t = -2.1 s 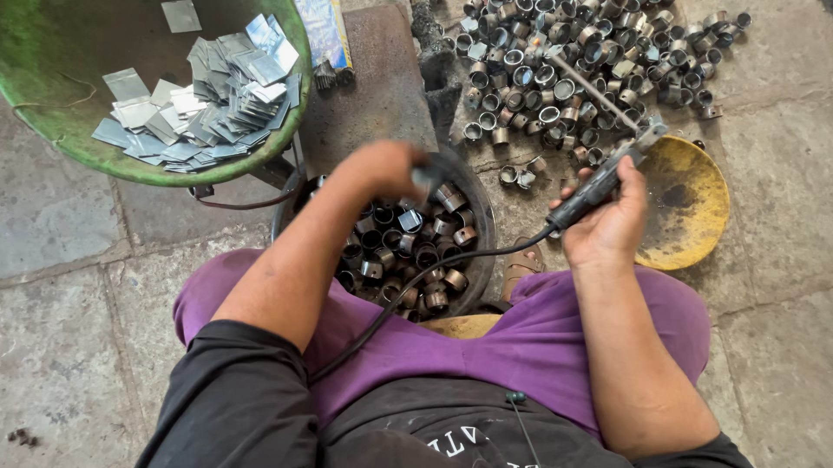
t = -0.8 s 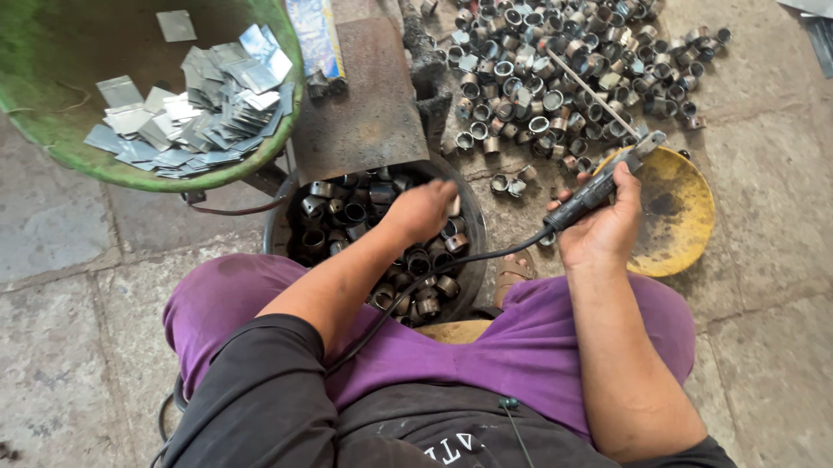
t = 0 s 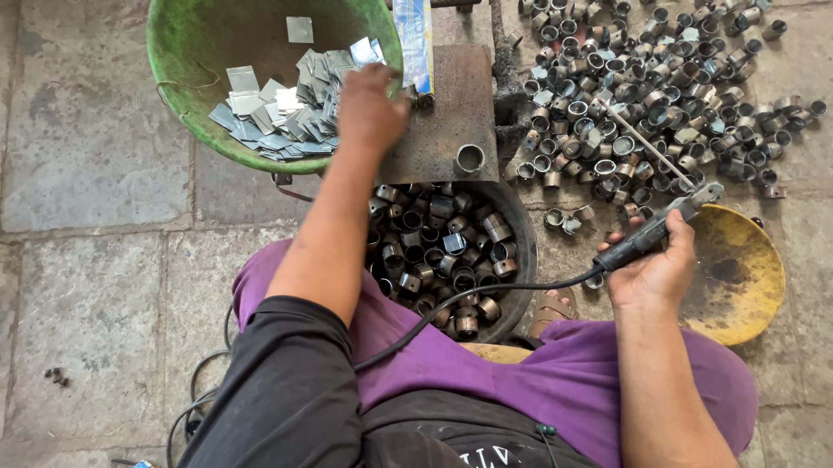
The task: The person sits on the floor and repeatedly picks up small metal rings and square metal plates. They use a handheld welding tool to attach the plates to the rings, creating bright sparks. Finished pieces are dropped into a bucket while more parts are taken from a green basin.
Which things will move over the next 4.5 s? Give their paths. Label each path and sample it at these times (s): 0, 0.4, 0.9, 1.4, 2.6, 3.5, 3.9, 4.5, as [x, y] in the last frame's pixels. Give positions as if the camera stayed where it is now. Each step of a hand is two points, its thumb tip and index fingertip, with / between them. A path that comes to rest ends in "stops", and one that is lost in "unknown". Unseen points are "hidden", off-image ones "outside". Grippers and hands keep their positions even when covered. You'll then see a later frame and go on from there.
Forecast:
welding electrode holder with rod: [653, 231] [645, 231] [631, 228] [598, 224] [555, 226] [555, 218] [563, 216] [525, 224]
square metal plate: hidden hidden [438, 108] [472, 153] stops
left hand: [403, 95]/[398, 81] [364, 99]/[356, 90] [433, 127]/[425, 97] [463, 171]/[459, 143] [458, 172]/[455, 160] [455, 177]/[455, 162] [456, 152]/[455, 129] [437, 120]/[432, 102]
right hand: [676, 216]/[654, 219] [667, 217]/[641, 216] [646, 214]/[638, 217] [583, 221]/[610, 200] [511, 248]/[563, 203] [514, 238]/[567, 200] [522, 235]/[578, 197] [488, 252]/[537, 202]

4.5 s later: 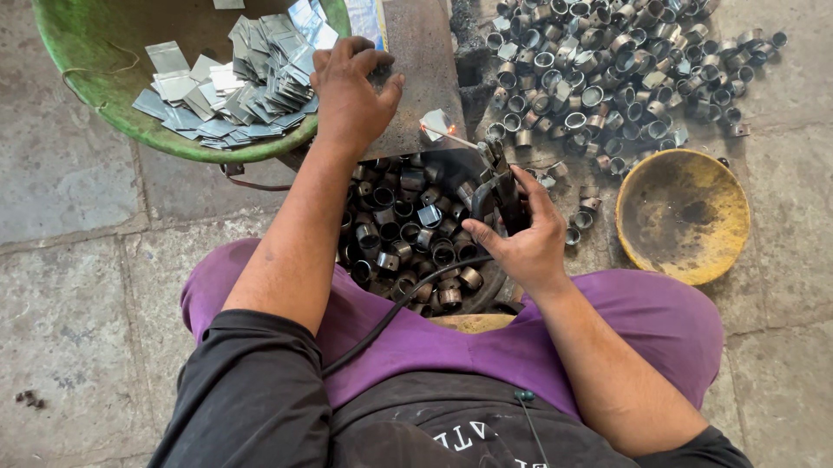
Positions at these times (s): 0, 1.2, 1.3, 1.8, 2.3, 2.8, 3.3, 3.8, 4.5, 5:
welding electrode holder with rod: [502, 192] [541, 188] [538, 188] [529, 190] [575, 186] [595, 193] [658, 187] [695, 189] [676, 187] [666, 188]
small metal ring: [435, 129] [435, 129] [435, 129] [435, 129] [435, 129] [445, 129] [477, 196] hidden hidden hidden
square metal plate: [436, 124] [436, 124] [436, 124] [436, 124] [436, 124] [446, 125] [477, 193] hidden hidden hidden
small metal ring: hidden hidden hidden hidden hidden hidden hidden hidden [461, 207] [457, 142]
left hand: [398, 83]/[390, 63] [396, 79]/[387, 63] [397, 80]/[389, 61] [400, 86]/[390, 66] [413, 127]/[416, 78] [437, 143]/[457, 78] [470, 206]/[489, 154] [430, 260]/[435, 254] [443, 211]/[458, 183] [458, 165]/[459, 124]
right hand: [465, 226]/[514, 167] [500, 210]/[544, 166] [497, 210]/[543, 164] [488, 212]/[534, 165] [549, 191]/[585, 160] [592, 179]/[606, 170] [684, 166]/[667, 169] [735, 177]/[704, 183] [710, 165]/[680, 169] [698, 166]/[673, 170]

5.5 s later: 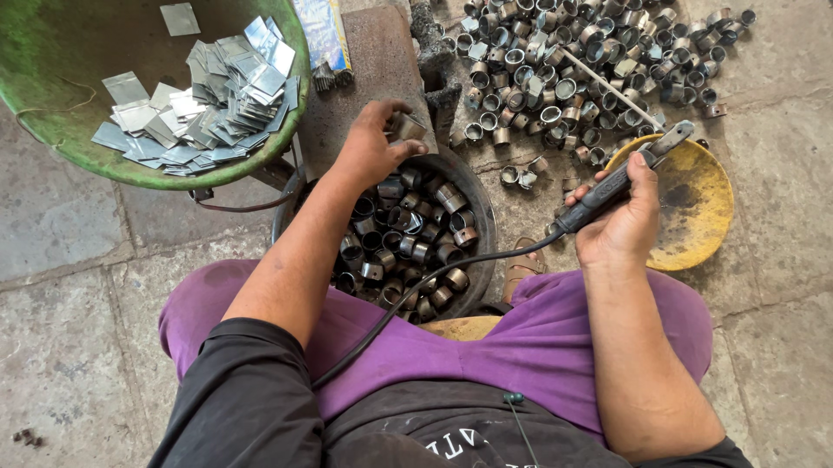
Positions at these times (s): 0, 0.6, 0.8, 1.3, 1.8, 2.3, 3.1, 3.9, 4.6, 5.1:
welding electrode holder with rod: [617, 183] [613, 184] [611, 190] [611, 188] [600, 186] [533, 183] [502, 190] [492, 190] [490, 188] [502, 181]
left hand: [427, 151]/[407, 108] [414, 159]/[393, 124] [410, 147]/[396, 116] [280, 103]/[268, 91] [278, 101]/[255, 87] [396, 152]/[383, 126] [401, 147]/[385, 114] [403, 149]/[396, 136] [396, 147]/[390, 130] [401, 144]/[394, 122]
right hand: [641, 160]/[623, 165] [638, 162]/[618, 168] [635, 164]/[615, 170] [629, 166]/[617, 169] [613, 165]/[609, 169] [513, 176]/[528, 166] [461, 209]/[506, 165] [451, 214]/[491, 168] [456, 209]/[491, 167] [462, 199]/[513, 155]

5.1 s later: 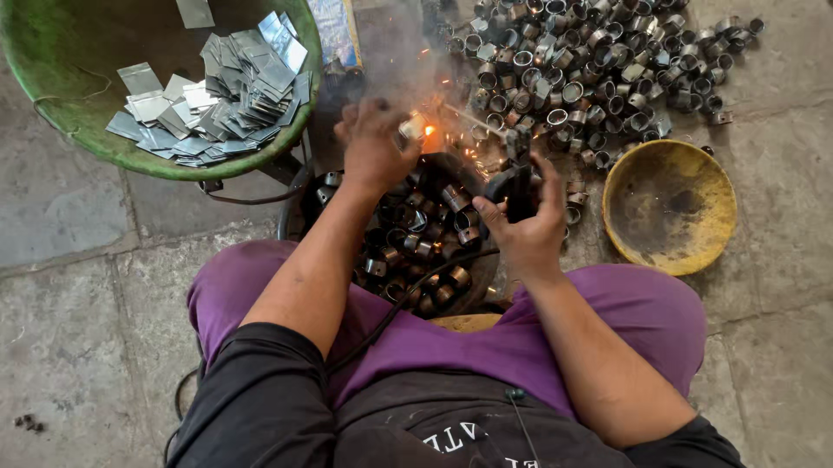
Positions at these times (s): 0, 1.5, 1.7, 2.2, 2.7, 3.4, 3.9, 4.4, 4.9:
welding electrode holder with rod: [517, 183] [474, 199] [524, 180] [570, 189] [593, 182] [657, 183] [648, 181] [639, 185] [638, 189]
small metal ring: hidden hidden hidden hidden hidden hidden [456, 163] [419, 131] [420, 130]
left hand: [414, 144]/[407, 121] [365, 92]/[347, 66] [366, 99]/[348, 61] [420, 161]/[416, 91] [421, 135]/[389, 49] [421, 241]/[415, 223] [449, 185]/[450, 172] [413, 150]/[421, 131] [297, 102]/[277, 80]
right hand: [477, 201]/[529, 158] [440, 227]/[477, 175] [497, 197]/[531, 158] [598, 169]/[574, 174] [627, 160]/[598, 165] [721, 173]/[670, 161] [697, 170]/[650, 160] [687, 169]/[648, 160] [684, 172]/[643, 169]

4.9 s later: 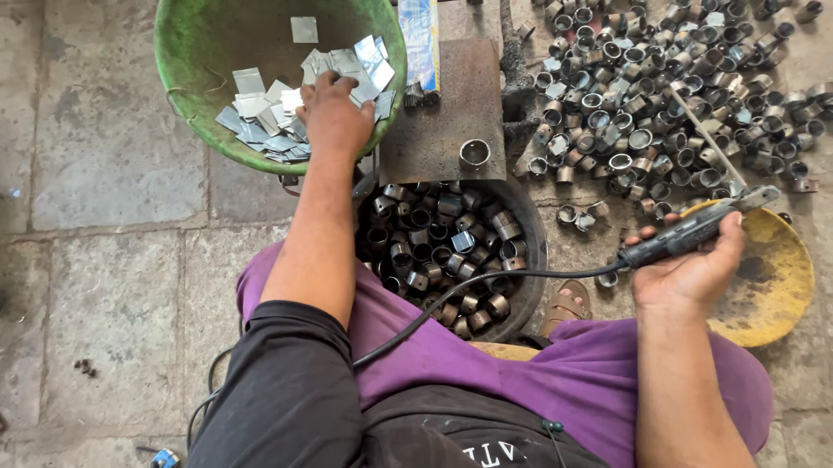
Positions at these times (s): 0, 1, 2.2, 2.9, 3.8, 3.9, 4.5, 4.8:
welding electrode holder with rod: [690, 231] [640, 224] [621, 224] [615, 224] [604, 220] [601, 220] [580, 211] [566, 218]
left hand: [369, 106]/[355, 85] [482, 166]/[473, 147] [472, 158]/[457, 114] [475, 154]/[455, 108] [471, 159]/[470, 126] [471, 160]/[471, 133] [472, 160]/[470, 148] [473, 159]/[471, 149]
right hand: [742, 220]/[698, 212] [668, 206]/[645, 210] [643, 207]/[630, 211] [634, 206]/[624, 213] [603, 211]/[611, 198] [598, 211]/[608, 198] [543, 226]/[585, 200] [523, 234]/[572, 199]

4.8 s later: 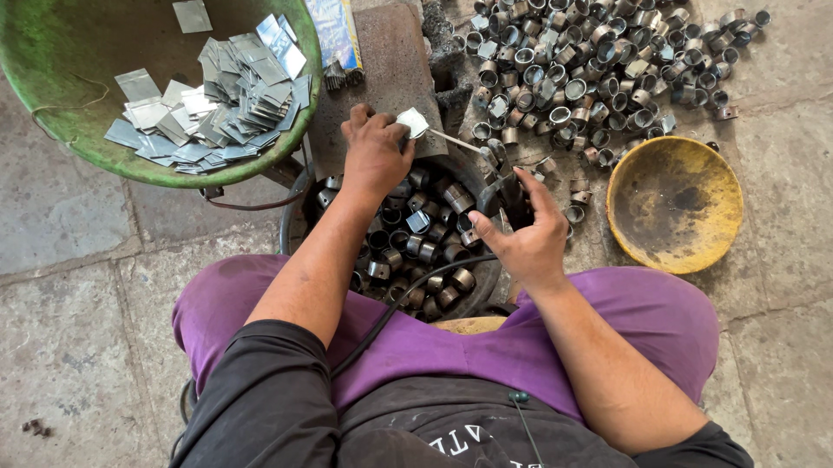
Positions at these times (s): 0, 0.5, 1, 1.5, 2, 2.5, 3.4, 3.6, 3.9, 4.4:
welding electrode holder with rod: [510, 194] [504, 191] [504, 192] [502, 190] [509, 191] [502, 188] [472, 195] stops
left hand: [411, 143]/[407, 133] [415, 149]/[406, 137] [415, 150]/[406, 137] [412, 146]/[407, 130] [404, 148]/[393, 127] [402, 125]/[397, 104] [367, 95]/[359, 80] [368, 96]/[359, 81] [359, 98]/[357, 77] [364, 94]/[355, 73]
right hand: [470, 217]/[514, 173] [464, 217]/[506, 171] [465, 216]/[505, 171] [465, 212]/[503, 172] [469, 207]/[499, 168] [462, 217]/[514, 162] [437, 232]/[480, 168] stops

